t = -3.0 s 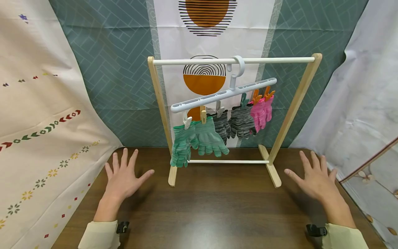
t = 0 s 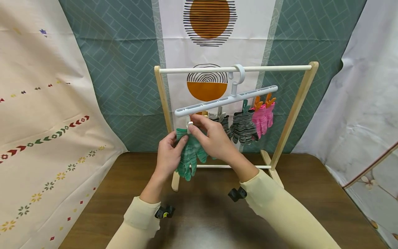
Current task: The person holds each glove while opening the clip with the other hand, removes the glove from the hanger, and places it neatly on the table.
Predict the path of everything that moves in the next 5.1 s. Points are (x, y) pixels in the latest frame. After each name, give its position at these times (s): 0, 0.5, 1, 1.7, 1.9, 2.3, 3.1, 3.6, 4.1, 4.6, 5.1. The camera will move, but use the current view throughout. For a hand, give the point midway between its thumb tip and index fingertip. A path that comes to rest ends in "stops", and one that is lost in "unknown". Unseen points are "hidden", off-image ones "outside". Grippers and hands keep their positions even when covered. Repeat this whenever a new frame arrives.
green knit glove: (188, 152) (189, 153) (188, 153) (188, 152) (189, 152) (188, 153) (179, 157) (166, 156) (149, 156) (135, 160) (131, 168)
left hand: (186, 134) (187, 136) (183, 137) (184, 139) (184, 139) (184, 140) (174, 144) (159, 143) (143, 143) (131, 146) (128, 155)

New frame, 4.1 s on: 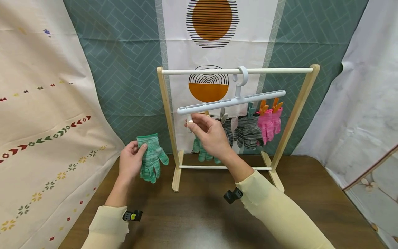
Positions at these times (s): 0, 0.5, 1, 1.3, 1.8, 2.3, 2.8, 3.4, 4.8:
green knit glove: (151, 156) (136, 161) (132, 169) (133, 172) (135, 174) (132, 178) stops
green knit glove: (201, 149) (201, 149) (201, 149) (201, 149) (201, 149) (201, 149) (201, 149) (201, 149) (213, 144)
left hand: (144, 144) (132, 147) (128, 156) (128, 160) (129, 161) (133, 152) (137, 143) (149, 139) (204, 134)
right hand: (187, 121) (186, 120) (187, 121) (187, 122) (188, 121) (192, 122) (201, 127) (216, 128) (219, 128)

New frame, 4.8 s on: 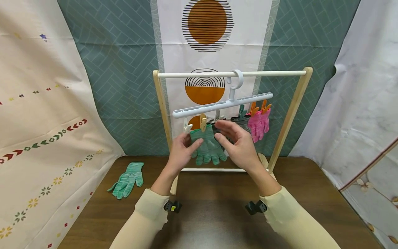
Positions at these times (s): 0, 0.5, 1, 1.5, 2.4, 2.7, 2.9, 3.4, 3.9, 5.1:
green knit glove: (207, 146) (204, 151) (203, 159) (203, 160) (197, 161) (192, 162) (185, 162) (174, 164) (159, 167) (154, 172)
left hand: (200, 137) (200, 139) (201, 142) (201, 143) (195, 145) (189, 148) (183, 149) (172, 150) (159, 152) (150, 157)
right hand: (215, 130) (209, 128) (204, 122) stops

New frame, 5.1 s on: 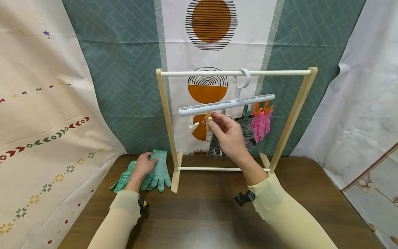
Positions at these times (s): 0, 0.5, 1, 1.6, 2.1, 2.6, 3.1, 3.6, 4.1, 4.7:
gray and black striped glove: (214, 145) (214, 145) (214, 145) (214, 145) (214, 145) (214, 145) (214, 145) (214, 145) (214, 145) (223, 141)
left hand: (152, 156) (155, 158) (155, 160) (152, 161) (151, 155) (155, 151) (175, 148) (196, 141) (212, 131) (220, 131)
right hand: (206, 119) (209, 121) (212, 124) (217, 129) (226, 133) (234, 134) (239, 132) (238, 127) (233, 123) (224, 116)

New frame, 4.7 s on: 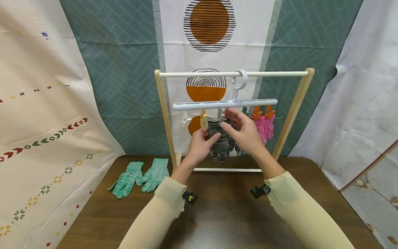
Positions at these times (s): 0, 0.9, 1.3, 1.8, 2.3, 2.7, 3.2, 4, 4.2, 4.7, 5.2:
gray and black striped glove: (220, 141) (217, 150) (216, 149) (214, 147) (215, 145) (216, 145) (217, 148) (216, 148) (215, 148) stops
pale blue clip hanger: (233, 104) (232, 105) (233, 105) (232, 106) (235, 106) (238, 106) (242, 106) stops
left hand: (219, 131) (217, 135) (216, 134) (213, 132) (215, 132) (214, 133) (215, 134) (214, 136) stops
right hand: (222, 116) (221, 114) (218, 114) (212, 114) (213, 113) (216, 111) (219, 111) stops

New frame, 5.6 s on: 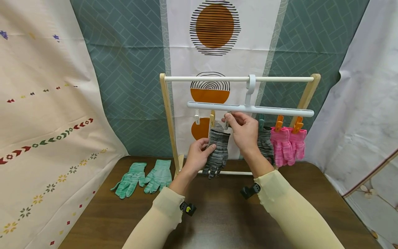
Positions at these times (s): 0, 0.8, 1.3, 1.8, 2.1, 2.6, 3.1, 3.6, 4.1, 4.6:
gray and black striped glove: (217, 153) (205, 157) (197, 159) (188, 162) (182, 165) (166, 169) (149, 174) (138, 184) (128, 199) (124, 206)
left hand: (213, 143) (201, 147) (193, 149) (183, 151) (177, 154) (161, 159) (146, 164) (135, 172) (127, 185) (123, 191)
right hand: (224, 113) (224, 114) (224, 115) (223, 114) (223, 114) (224, 113) (224, 114) (228, 118) (232, 127) (239, 133)

